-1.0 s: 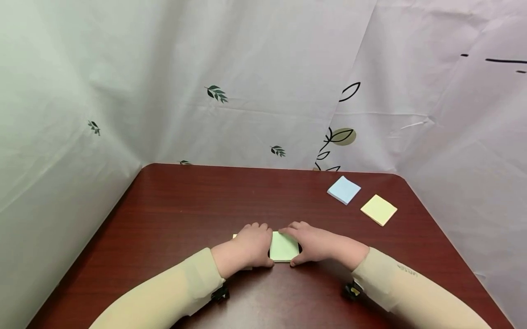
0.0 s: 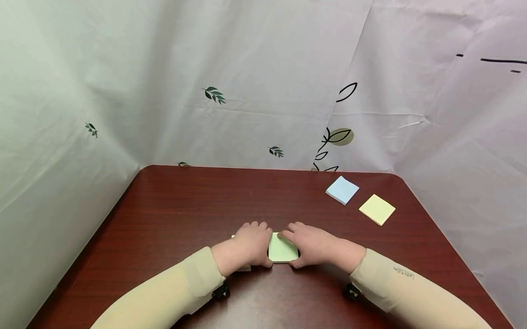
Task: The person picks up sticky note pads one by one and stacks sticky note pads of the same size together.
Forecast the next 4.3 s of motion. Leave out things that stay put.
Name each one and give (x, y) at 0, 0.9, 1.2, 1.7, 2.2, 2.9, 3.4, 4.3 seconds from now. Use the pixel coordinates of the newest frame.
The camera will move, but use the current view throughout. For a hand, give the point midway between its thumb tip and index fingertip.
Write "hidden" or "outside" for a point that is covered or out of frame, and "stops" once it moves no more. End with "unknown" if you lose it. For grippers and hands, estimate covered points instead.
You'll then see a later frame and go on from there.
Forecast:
large blue sticky note pad: (342, 190) (342, 190) (342, 190) (342, 190) (342, 190) (340, 189) (341, 189) (332, 200)
left hand: (265, 254) (269, 233) (255, 226) unknown
right hand: (283, 253) (286, 234) (305, 225) (313, 218) (339, 186) (344, 189) (347, 187) (335, 192)

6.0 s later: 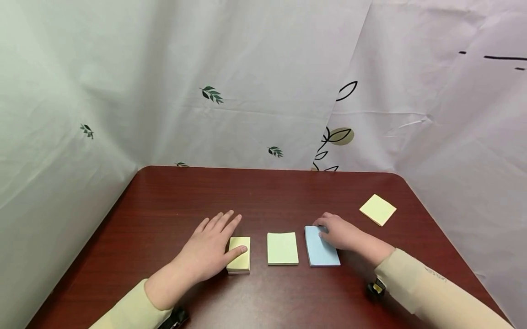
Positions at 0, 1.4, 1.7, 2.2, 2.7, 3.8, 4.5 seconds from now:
right hand: (315, 234) (324, 220) (326, 220) (336, 208) (368, 199) (385, 213) (383, 212)

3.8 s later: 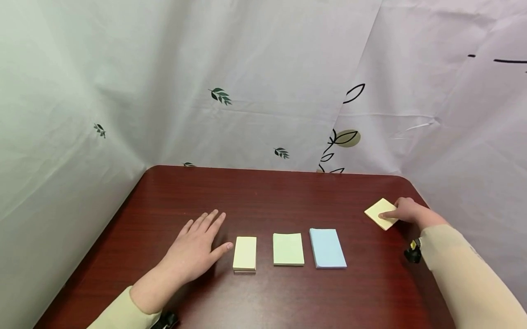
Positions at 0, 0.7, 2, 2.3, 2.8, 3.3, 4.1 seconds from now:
right hand: (391, 216) (390, 215) (390, 213) (390, 213) (391, 213) (390, 213) (397, 202)

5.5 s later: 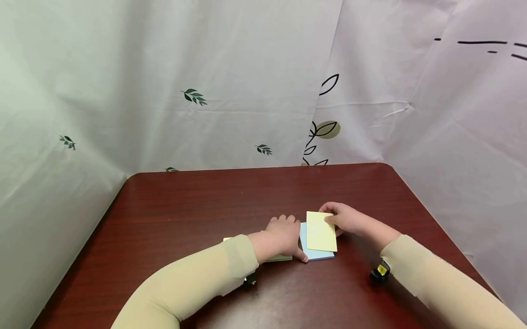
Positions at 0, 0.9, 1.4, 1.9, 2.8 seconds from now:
right hand: (319, 219) (315, 223) stops

